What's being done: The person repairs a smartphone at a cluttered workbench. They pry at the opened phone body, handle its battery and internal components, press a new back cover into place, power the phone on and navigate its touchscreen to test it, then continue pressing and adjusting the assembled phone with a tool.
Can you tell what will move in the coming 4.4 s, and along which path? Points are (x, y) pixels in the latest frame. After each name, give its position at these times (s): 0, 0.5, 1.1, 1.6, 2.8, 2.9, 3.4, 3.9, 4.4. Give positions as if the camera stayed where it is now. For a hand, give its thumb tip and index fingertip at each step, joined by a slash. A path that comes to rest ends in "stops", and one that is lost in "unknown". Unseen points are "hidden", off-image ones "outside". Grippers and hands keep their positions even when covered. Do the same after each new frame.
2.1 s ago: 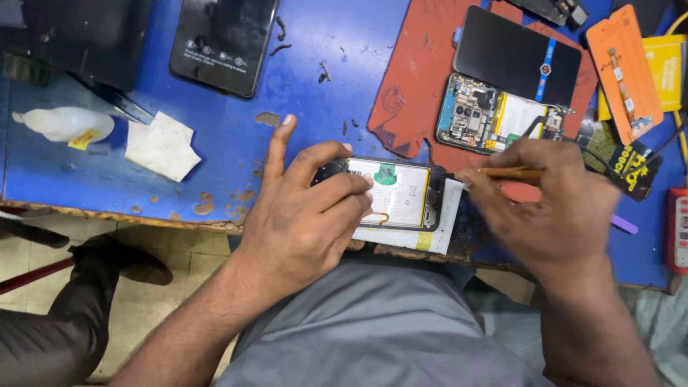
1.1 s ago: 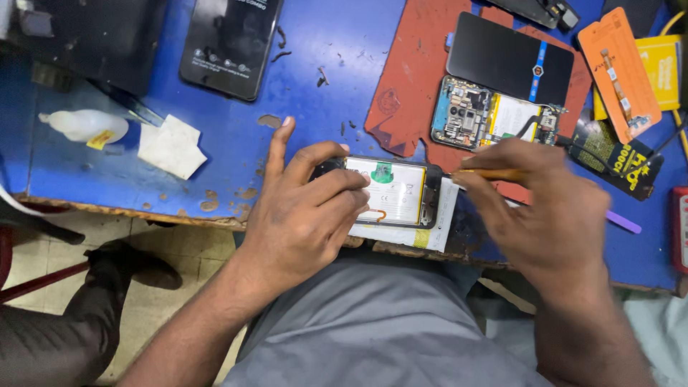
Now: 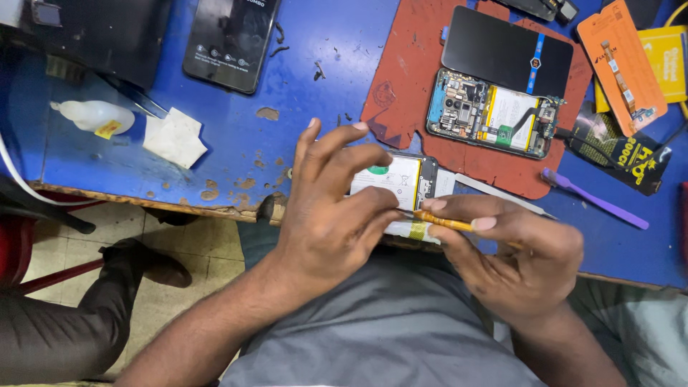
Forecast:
gold precision screwdriver: (449, 223) (474, 237) (458, 222) (443, 223) (530, 194) (533, 195) (549, 203) stops
black and yellow glue tube: hidden hidden hidden hidden outside outside outside (592, 219) (471, 295)
opened phone body with white battery: (382, 183) (385, 184) (383, 185) (388, 185) (395, 198) (398, 199) (386, 193) (394, 193) (394, 193)
left hand: (398, 215)/(394, 204) (385, 226)/(386, 161) (387, 226)/(388, 167) (388, 227)/(395, 160) (372, 241)/(390, 175) (374, 241)/(392, 176) (365, 238)/(377, 166) (396, 239)/(398, 199) (443, 302)/(459, 266)
right hand: (441, 233)/(479, 217) (456, 233)/(490, 227) (441, 220)/(486, 207) (449, 239)/(485, 230) (533, 208)/(540, 201) (534, 208)/(539, 201) outside (674, 306)/outside (505, 289)/(462, 255)

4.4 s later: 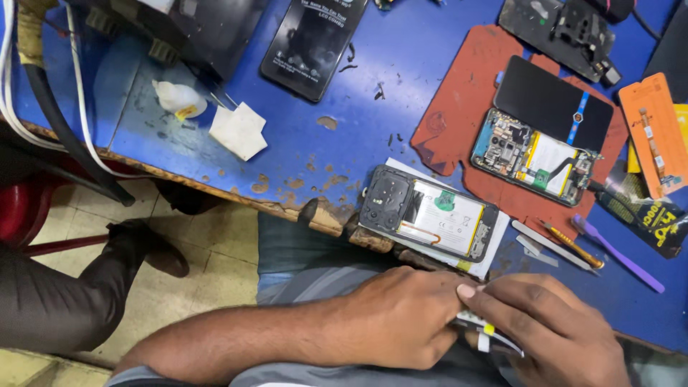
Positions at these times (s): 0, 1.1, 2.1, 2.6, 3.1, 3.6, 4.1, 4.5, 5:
black and yellow glue tube: (484, 328) (439, 186) (448, 184) (462, 188) (476, 196) (485, 203) (503, 215) (516, 223) (531, 232)
left hand: (457, 330)/(478, 297) (394, 247)/(395, 234) (401, 242)/(394, 236) (399, 243)/(392, 238) (403, 247)/(392, 234) (398, 249)/(386, 233) (393, 248)/(383, 233) (389, 246)/(378, 232) (383, 243)/(372, 231)
right hand: (517, 328)/(481, 287) (470, 201)/(445, 163) (478, 192)/(451, 157) (483, 196)/(467, 165) (504, 207)/(483, 174) (517, 214)/(500, 181) (533, 227)/(517, 192) (545, 234)/(533, 199) (564, 244)/(552, 211)

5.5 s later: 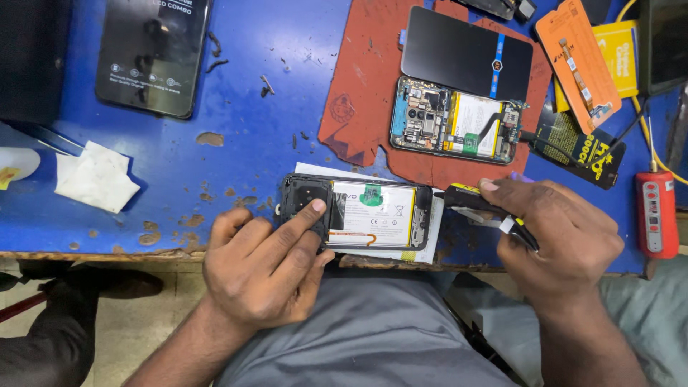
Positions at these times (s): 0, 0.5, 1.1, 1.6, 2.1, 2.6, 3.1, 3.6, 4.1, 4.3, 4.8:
black and yellow glue tube: (482, 204) (479, 217) (475, 239) (469, 253) (457, 253) (440, 250) (423, 250) (407, 245) (385, 242) (377, 240) (362, 235)
left hand: (324, 244)/(307, 240) (323, 243)/(306, 239) (320, 242)/(305, 238) (322, 240)/(305, 237) (322, 241)/(305, 238) (325, 244)/(309, 236) (331, 245)/(316, 234) (284, 243)/(267, 232) (282, 243)/(273, 232) (286, 246)/(278, 235) (291, 250)/(280, 239)
right hand: (513, 214)/(497, 183) (507, 231)/(497, 199) (500, 248)/(490, 217) (494, 259)/(484, 233) (465, 258)/(467, 234) (469, 261)/(450, 230) (450, 259)/(432, 226) (438, 253)/(414, 223) (416, 253)/(388, 217) (408, 252)/(379, 216) (399, 248)/(361, 213)

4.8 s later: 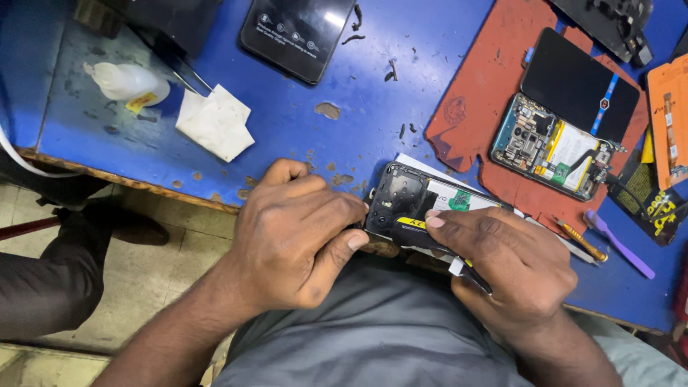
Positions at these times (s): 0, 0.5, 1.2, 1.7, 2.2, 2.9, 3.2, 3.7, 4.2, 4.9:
black and yellow glue tube: (428, 236) (419, 232) (429, 206) (433, 189) (437, 194) (421, 225) (419, 236) (468, 256) (467, 210) (472, 212)
opened phone body with white battery: (434, 204) (435, 199) (427, 227) (433, 219) (435, 220) (434, 197) (436, 204) (440, 225) stops
left hand: (365, 235)/(354, 222) (365, 237)/(355, 224) (369, 240)/(353, 229) (368, 240)/(355, 229) (367, 241)/(355, 230) (368, 240)/(355, 229) (368, 234)/(358, 221) (352, 209)/(343, 190) (409, 219)/(414, 199) (428, 221)/(428, 203)
right hand: (458, 257)/(439, 215) (449, 251)/(430, 209) (461, 223)/(445, 183) (467, 209)/(456, 167) (466, 209)/(457, 169) (451, 248)/(434, 202) (452, 257)/(434, 213) (495, 258)/(483, 228) (487, 213)/(477, 187) (491, 211)/(482, 187)

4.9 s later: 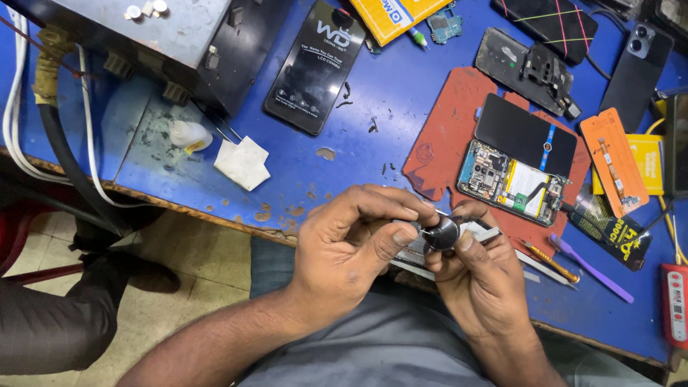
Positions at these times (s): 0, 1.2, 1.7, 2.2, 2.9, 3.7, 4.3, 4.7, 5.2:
black and yellow glue tube: (447, 231) (376, 127) (380, 97) (363, 93) stops
black dual-camera smartphone: (636, 73) (636, 73) (634, 66) (640, 155) (454, 275) (431, 311) (436, 314) (425, 318) (425, 299)
left hand: (406, 233)/(406, 219) (380, 155)/(386, 111) (372, 110)/(389, 68) (393, 177)/(408, 91) (432, 257)/(441, 192) (413, 235)/(409, 235) (403, 254)/(411, 241) (396, 263)/(394, 248) (281, 148)/(284, 133)
right hand: (468, 235)/(460, 216) (674, 148)/(672, 138) (600, 70)/(663, 44) (671, 208)/(557, 144) (491, 275)/(423, 236) (470, 306)/(395, 263) (464, 307)/(395, 268) (446, 317)/(390, 271) (471, 296)/(398, 260)

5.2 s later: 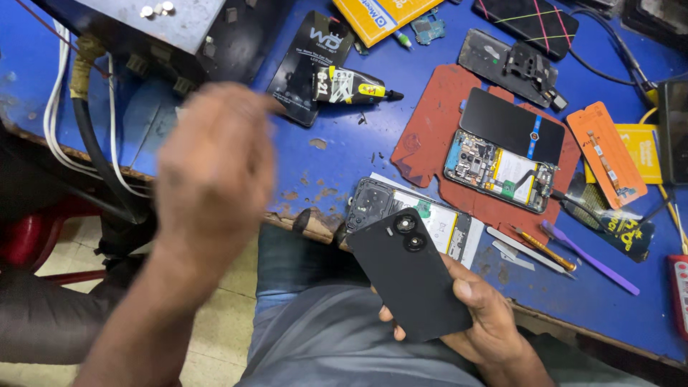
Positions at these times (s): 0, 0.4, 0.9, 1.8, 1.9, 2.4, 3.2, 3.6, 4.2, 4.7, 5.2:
black dual-camera smartphone: (410, 275) (410, 281) (404, 280) (407, 273) (401, 268) (398, 189) (491, 199) (580, 200) hidden hidden hidden
left hand: (273, 131)/(274, 115) (377, 239)/(386, 218) (359, 218)/(357, 205) (370, 218)/(357, 226) (387, 228)/(371, 209) (477, 304)/(519, 239) (522, 352)/(565, 291) (404, 362)/(429, 333) (348, 226)/(366, 189) (358, 233)/(373, 208) (360, 231)/(373, 211)
right hand: (461, 279)/(394, 252) (453, 289)/(391, 261) (453, 287)/(388, 267) (464, 287)/(392, 253) (457, 288)/(388, 253) (472, 232)/(401, 202) (554, 194)/(474, 167) (616, 255)/(572, 182) (415, 275)/(388, 235) (413, 276)/(389, 233) (432, 274)/(408, 246)

